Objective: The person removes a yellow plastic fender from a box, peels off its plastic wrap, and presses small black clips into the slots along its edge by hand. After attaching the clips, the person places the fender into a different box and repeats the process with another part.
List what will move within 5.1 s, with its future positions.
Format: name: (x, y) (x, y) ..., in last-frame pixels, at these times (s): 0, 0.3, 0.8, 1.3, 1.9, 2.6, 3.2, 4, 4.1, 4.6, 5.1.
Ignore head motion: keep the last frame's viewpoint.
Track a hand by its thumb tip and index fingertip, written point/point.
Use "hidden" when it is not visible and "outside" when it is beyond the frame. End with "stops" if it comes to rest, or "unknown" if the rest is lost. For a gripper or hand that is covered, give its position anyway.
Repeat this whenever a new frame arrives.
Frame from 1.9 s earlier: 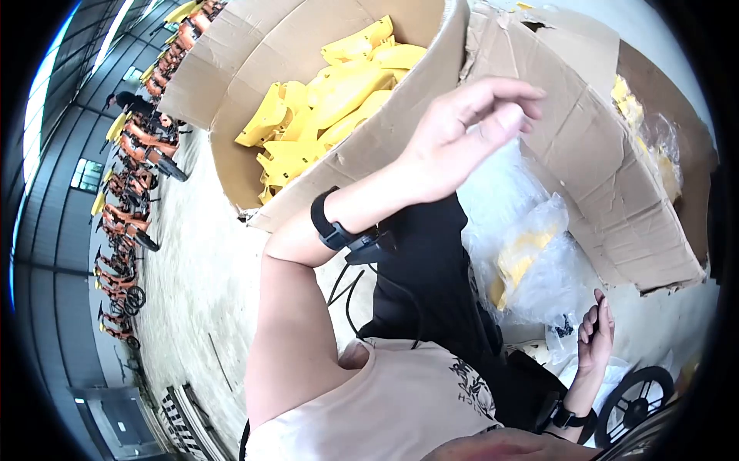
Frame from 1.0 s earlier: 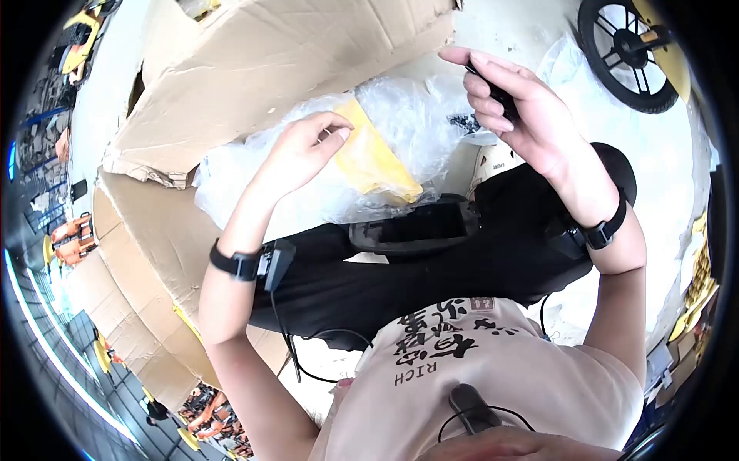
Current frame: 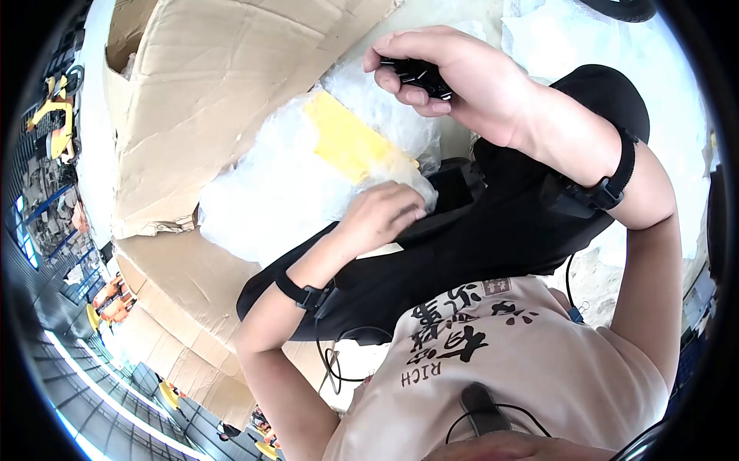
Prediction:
yellow plastic fender: (353, 143) (353, 143) (353, 143) (338, 139) (299, 134) (343, 123) stops
clear plastic wrap bag: (372, 159) (387, 180) (379, 169) (347, 163) (184, 203) (157, 252) (291, 216) (287, 192) (287, 186) (298, 185) (284, 191)
handful of small black clips: (418, 76) (424, 78) (421, 75) (417, 80) (411, 91) (412, 93) (408, 98) stops
left hand: (419, 209)/(417, 202) (404, 207)/(406, 209) (323, 102)/(289, 104) (271, 140)/(273, 144) (95, 283)/(92, 246) (74, 399)/(54, 370) (326, 165)/(296, 139) (312, 209)/(296, 193) (336, 201)/(332, 176) (349, 209)/(361, 197) (280, 203)/(280, 197)
right hand: (384, 45)/(375, 73) (388, 45)/(378, 73) (384, 43)/(378, 70) (381, 49)/(374, 76) (374, 58)/(374, 85) (374, 60)/(375, 89) (373, 72)/(369, 94) (366, 77)/(366, 100) (374, 81)/(365, 101) stops

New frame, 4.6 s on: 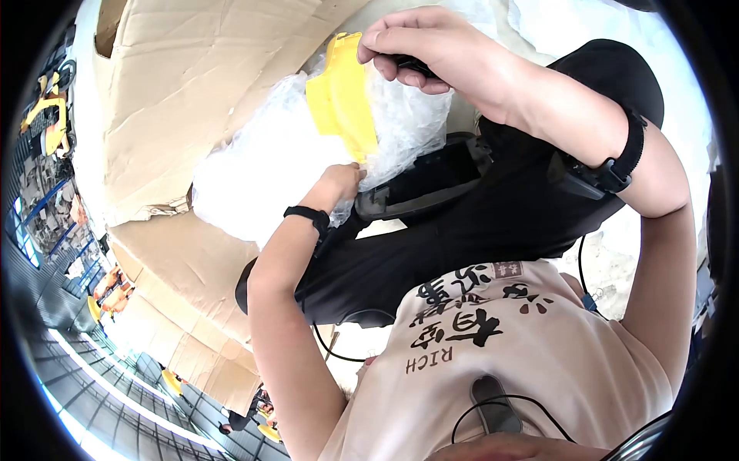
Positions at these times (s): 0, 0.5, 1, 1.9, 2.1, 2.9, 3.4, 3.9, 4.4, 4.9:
yellow plastic fender: (343, 98) (343, 98) (343, 98) (343, 98) (343, 98) (347, 96) (312, 101) (351, 93) (341, 143) (304, 145)
clear plastic wrap bag: (294, 161) (279, 168) (260, 172) (239, 177) stops
handful of small black clips: (409, 66) (415, 66) (413, 66) (387, 61) (394, 58) (429, 37) (427, 60) (425, 89) (421, 122) (409, 79)
left hand: (348, 186)/(360, 173) (276, 181)/(276, 175) (248, 190)/(238, 162) (255, 164)/(252, 150) (303, 148)/(302, 132) (326, 81)/(319, 73) (262, 137)/(255, 101) (330, 167)/(305, 121) (346, 230)/(265, 102) (310, 182)/(247, 105)
right hand: (373, 43)/(366, 66) (375, 46)/(368, 68) (377, 43)/(372, 64) (350, 35)/(349, 59) (356, 34)/(353, 55) outside/(379, 30) (385, 34)/(372, 42) (373, 58)/(370, 72) (369, 100)/(383, 121) (369, 37)/(351, 82)

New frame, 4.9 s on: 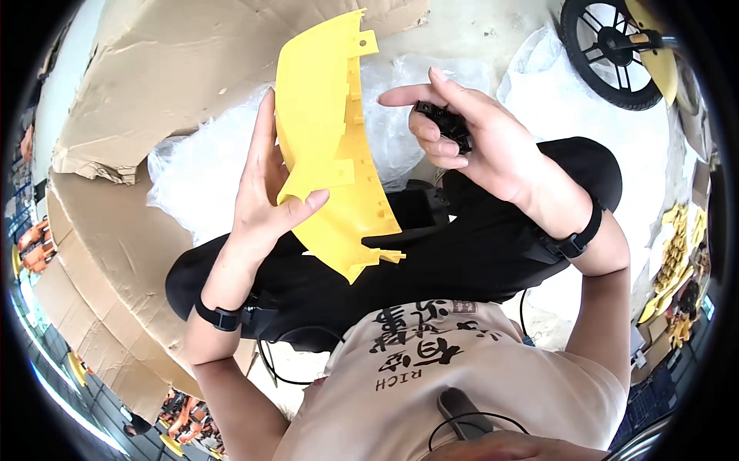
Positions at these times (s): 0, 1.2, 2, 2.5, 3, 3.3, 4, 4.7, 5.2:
yellow plastic fender: (329, 150) (331, 151) (338, 153) (341, 155) (353, 157) (347, 156) (330, 152) (330, 154) (322, 148)
handful of small black clips: (447, 126) (438, 115) (455, 122) hidden hidden hidden (436, 115) (426, 120) (430, 134)
small black clip: hidden (399, 95) (406, 79) (403, 85) (399, 89) (397, 91) (364, 66) (362, 62) (347, 52)
left hand: (329, 190)/(273, 87) (320, 195)/(280, 100) (322, 201)/(288, 104) (318, 204)/(295, 105) (320, 209)/(314, 111) (321, 197)/(311, 101) (305, 189)/(288, 99) (307, 187)/(288, 99) (311, 178)/(281, 100)
right hand: (433, 78)/(390, 108) (411, 96)/(385, 88) (421, 76)/(403, 86) (419, 83)/(407, 90) (413, 98)/(411, 104) (410, 89)/(402, 97) (427, 77)/(386, 89) (414, 87)/(374, 94) (406, 104)/(373, 102)

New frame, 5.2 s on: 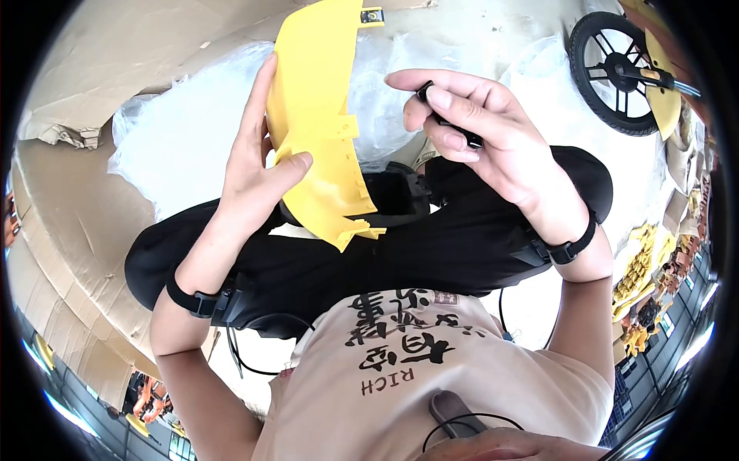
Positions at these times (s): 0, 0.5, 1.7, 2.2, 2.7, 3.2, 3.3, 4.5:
yellow plastic fender: (316, 121) (317, 119) (328, 116) (331, 119) (344, 131) (317, 130) (317, 128) (327, 144)
handful of small black clips: (460, 129) (445, 144) (439, 179) (430, 175) (422, 170) (426, 156) (425, 154) (414, 150)
small black clip: (372, 16) (380, 18) (404, 31) (410, 45) (431, 71) hidden hidden hidden
small black clip: (425, 91) (408, 120) (389, 145) (382, 159) (364, 144) (351, 132) (345, 126) (328, 106)
left hand: (303, 156)/(279, 59) (305, 152)/(272, 56) (323, 157)/(273, 58) (320, 149)/(287, 57) (334, 154)/(308, 69) (298, 152)/(275, 60) (298, 155)/(275, 64) (300, 147)/(278, 68)
right hand: (442, 90)/(397, 79) (420, 110)/(383, 110) (401, 136)/(404, 159) (392, 153)/(401, 172) (386, 179)/(393, 192) (414, 114)/(373, 132) (421, 120)/(371, 123) (408, 155)/(368, 136)

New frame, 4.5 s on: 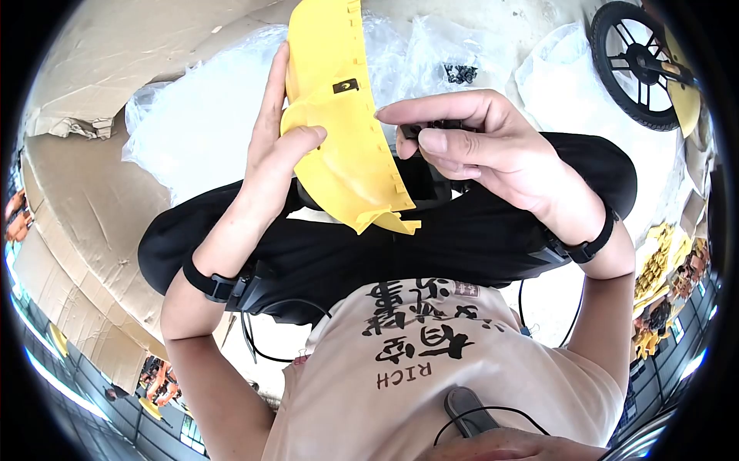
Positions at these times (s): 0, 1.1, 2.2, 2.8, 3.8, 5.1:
yellow plastic fender: (344, 124) (347, 151) (352, 171) (352, 176) (360, 126) (334, 130)
handful of small black clips: (436, 129) (441, 136) (429, 159) (412, 169) hidden (446, 136)
small black clip: hidden (340, 22) (343, 48) (352, 64) (421, 3) hidden
small black clip: (345, 85) (322, 61) (328, 76) (338, 85) (383, 126) (308, 55)
small black clip: hidden (397, 154) (376, 175) (363, 186) (390, 233) (375, 189)
left hand: (316, 127)/(291, 48) (314, 103)/(335, 103) (315, 113)/(338, 117) (319, 120)/(344, 126) (335, 138)/(310, 42) (299, 107)/(296, 49)
right hand: (430, 134)/(387, 114) (412, 144)/(396, 141) (385, 174)/(384, 167) (370, 187)/(373, 179) (418, 110)/(399, 144) (435, 95)/(390, 114)

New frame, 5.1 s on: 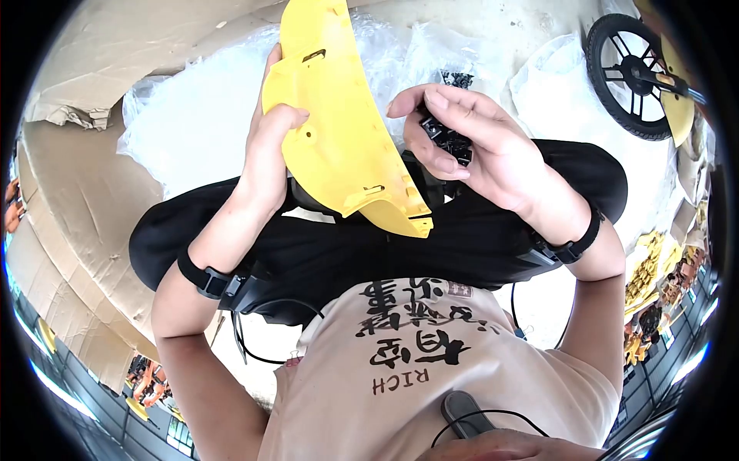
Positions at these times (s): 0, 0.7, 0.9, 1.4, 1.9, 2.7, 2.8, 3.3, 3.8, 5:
yellow plastic fender: (335, 129) (330, 129) (328, 131) (326, 129) (306, 119) (310, 127) (312, 129) (303, 131) (302, 134) (33, 266)
handful of small black clips: (447, 138) (442, 134) (443, 138) (446, 133) (455, 126) (449, 150) (447, 153) (437, 157) (422, 167) (474, 93)
small black clip: (314, 54) (301, 49) (286, 43) (270, 39) (243, 40) (256, 41) (258, 42) (243, 46) (250, 47) (32, 319)
small black clip: (373, 189) (366, 182) (353, 169) (324, 136) (291, 110) (302, 122) (307, 125) (307, 121) (308, 127) (44, 284)
small black clip: hidden hidden hidden (414, 116) (420, 129) (404, 177) (401, 180) (392, 173) (379, 188) hidden
left hand: (303, 104)/(301, 48) (293, 102)/(309, 69) (283, 93)/(310, 84) (272, 86)/(299, 85) (252, 81)/(273, 77) (254, 81)/(273, 79) (257, 81)/(273, 78) (246, 88)/(258, 77) (249, 89)/(262, 79) (41, 318)/(34, 270)
right hand: (438, 98)/(393, 115) (429, 106)/(387, 109) (429, 103)/(383, 108) (430, 116)/(386, 101) (431, 130)/(405, 120) (418, 175)/(418, 175) (413, 177)/(416, 179) (401, 171)/(410, 174) (387, 185)/(395, 185) (456, 55)/(428, 51)

